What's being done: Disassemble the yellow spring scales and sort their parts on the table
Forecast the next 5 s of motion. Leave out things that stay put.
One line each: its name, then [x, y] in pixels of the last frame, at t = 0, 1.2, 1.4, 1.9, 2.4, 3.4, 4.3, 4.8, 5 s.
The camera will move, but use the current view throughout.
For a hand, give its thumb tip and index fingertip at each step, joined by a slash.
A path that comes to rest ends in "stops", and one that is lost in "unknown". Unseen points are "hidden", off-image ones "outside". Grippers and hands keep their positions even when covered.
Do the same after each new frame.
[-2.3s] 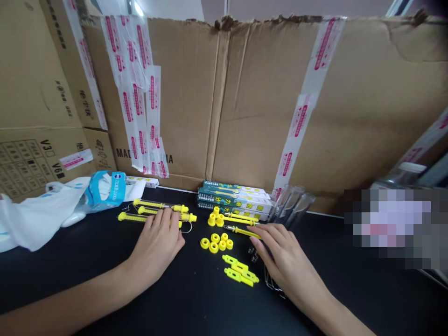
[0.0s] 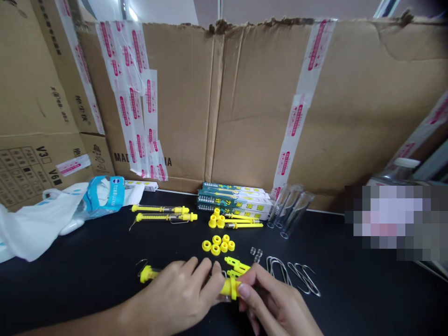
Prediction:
yellow spring scale with clear tube: [193, 282] [198, 270] [204, 266] [203, 272] [204, 273] [205, 273] [204, 268] stops
small yellow adjusting nut: [239, 288] [244, 275] [249, 267] [251, 276] [251, 277] [251, 279] [249, 271] [248, 273] [248, 276]
left hand: [220, 291]/[218, 271] [211, 272]/[217, 267] [212, 270]/[224, 259] [220, 282]/[219, 265] [222, 283]/[221, 263] [221, 283]/[225, 258] [219, 278]/[223, 259] [219, 279]/[222, 261] [221, 281]/[224, 263]
right hand: [238, 280]/[239, 303] [245, 269]/[243, 277] [250, 265]/[256, 270] [258, 280]/[257, 292] [248, 270]/[250, 282] [258, 285]/[254, 305] [247, 273]/[243, 258] [247, 279]/[251, 269] [247, 272]/[248, 284]

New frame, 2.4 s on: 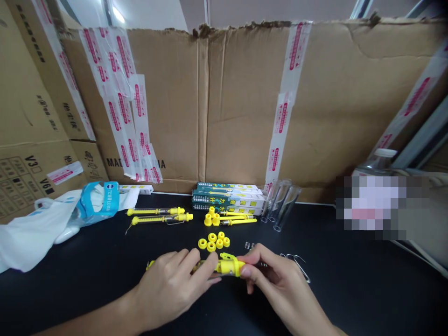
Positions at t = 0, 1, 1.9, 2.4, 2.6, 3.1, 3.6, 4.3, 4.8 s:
right hand: [240, 263]/[243, 274] [250, 276]/[245, 294] [240, 265]/[236, 251] [239, 271]/[242, 262] [239, 265]/[241, 276] [239, 270]/[242, 259] [237, 275]/[241, 274] [243, 266]/[240, 265] [242, 264]/[237, 268]

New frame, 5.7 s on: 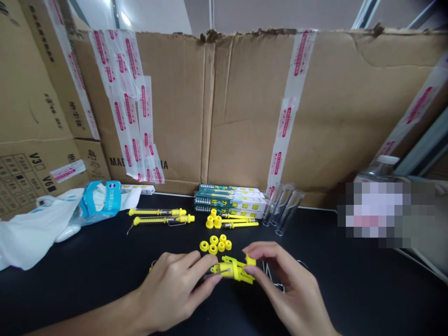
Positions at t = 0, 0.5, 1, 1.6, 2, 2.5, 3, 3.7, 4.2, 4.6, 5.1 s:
yellow spring scale with clear tube: [197, 269] [198, 276] [198, 276] [198, 276] [198, 276] [198, 276] [198, 275] [199, 278] [198, 277] [199, 276] [194, 265]
small yellow adjusting nut: [251, 260] [239, 245] [234, 240] stops
flat yellow slotted plate: [232, 260] [232, 260] [232, 260] [232, 260] [232, 260] [232, 260] [232, 260] [232, 260] [232, 260] [232, 260] [244, 273]
flat yellow slotted plate: [248, 274] [248, 274] [248, 274] [248, 274] [248, 274] [248, 274] [248, 274] [248, 274] [248, 274] [248, 274] [247, 300]
flat yellow slotted plate: [242, 278] [242, 278] [242, 278] [242, 278] [242, 278] [242, 278] [242, 278] [242, 278] [242, 278] [242, 278] [239, 291]
left hand: [216, 276]/[219, 265] [221, 286]/[221, 274] [219, 287]/[220, 275] [221, 287]/[220, 274] [220, 286]/[221, 274] [221, 284]/[221, 272] [220, 283]/[220, 272] [221, 288]/[221, 275] [220, 287]/[222, 274] [220, 286]/[221, 274] [213, 269]/[216, 256]
right hand: [251, 263]/[252, 262] [243, 248]/[231, 234] [243, 253]/[235, 248] [248, 250]/[241, 242] [248, 252]/[242, 243] [247, 254]/[243, 244] [257, 260]/[249, 252] [259, 252]/[245, 252] [256, 256]/[246, 259] [258, 258]/[246, 256] [236, 317]/[240, 267]

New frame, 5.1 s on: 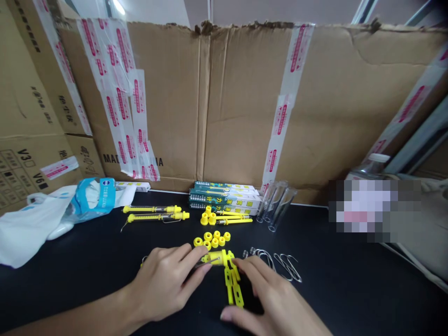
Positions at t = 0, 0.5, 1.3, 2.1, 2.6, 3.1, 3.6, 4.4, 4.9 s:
yellow spring scale with clear tube: [186, 260] [184, 259] [184, 261] [191, 271] [195, 262] [196, 263] [197, 263] [199, 270] [192, 258]
flat yellow slotted plate: [234, 267] [230, 271] [222, 268] [218, 266] stops
flat yellow slotted plate: [237, 292] [241, 292] [238, 276] stops
flat yellow slotted plate: [229, 285] [228, 279] [220, 277] stops
left hand: [204, 264]/[208, 252] [204, 263]/[206, 253] [206, 264]/[206, 254] [215, 287]/[207, 266] [207, 268]/[214, 251] [208, 273]/[213, 255] [213, 271]/[217, 253] [215, 281]/[216, 261] [203, 261]/[212, 248]
right hand: [226, 309]/[232, 262] [231, 288]/[222, 266] [231, 278]/[223, 270] [231, 281]/[226, 273] [232, 272]/[231, 247] [229, 275]/[232, 258] [231, 270]/[238, 284] [230, 273]/[254, 280] [238, 267]/[232, 244]

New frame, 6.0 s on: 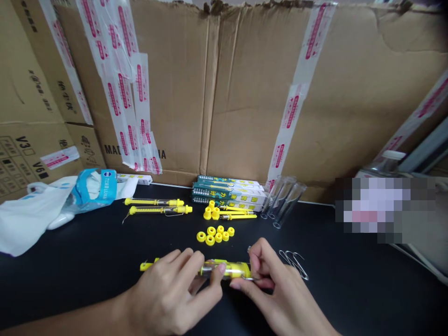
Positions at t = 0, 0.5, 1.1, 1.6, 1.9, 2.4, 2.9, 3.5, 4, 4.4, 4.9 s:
yellow spring scale with clear tube: [195, 269] [196, 270] [194, 269] [192, 266] [192, 264] [193, 265] [195, 268] [192, 265] [195, 262] [196, 255] [193, 251]
left hand: [204, 270]/[219, 269] [203, 270]/[219, 269] [205, 274]/[218, 272] [203, 266]/[217, 265] [205, 265]/[218, 265] [205, 268]/[218, 266] [203, 266]/[218, 269] [205, 266]/[217, 264] [207, 269]/[220, 259] [208, 261]/[226, 244] [212, 253]/[223, 237]
right hand: [236, 275]/[254, 277] [236, 276]/[261, 286] [242, 275]/[230, 251] [235, 273]/[244, 278] [239, 274]/[242, 278] [237, 276]/[245, 287] [232, 278]/[256, 295] [232, 269]/[264, 297] [231, 261]/[267, 284] [231, 256]/[268, 279] [238, 258]/[247, 272]

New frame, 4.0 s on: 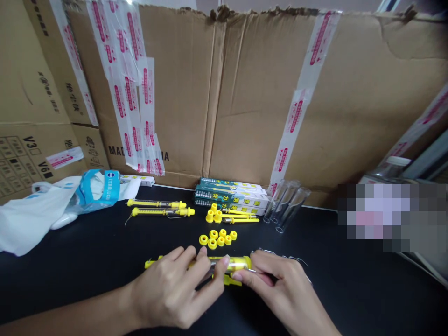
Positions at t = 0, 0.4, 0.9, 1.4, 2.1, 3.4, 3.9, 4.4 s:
yellow spring scale with clear tube: [198, 265] [200, 258] [197, 254] [190, 238] [188, 237] [189, 240] [189, 245] [192, 257]
left hand: [211, 273]/[224, 262] [212, 264]/[230, 248] [215, 256]/[227, 240] [204, 240]/[205, 231] [199, 236]/[203, 229] [202, 240]/[204, 229] [205, 245]/[207, 233] [212, 261]/[213, 244]
right hand: [234, 266]/[271, 290] [234, 260]/[272, 285] [242, 262]/[251, 277] [244, 260]/[249, 236] [288, 226]/[243, 227] [283, 224]/[244, 224] [247, 254]/[248, 234] [246, 264]/[237, 246]

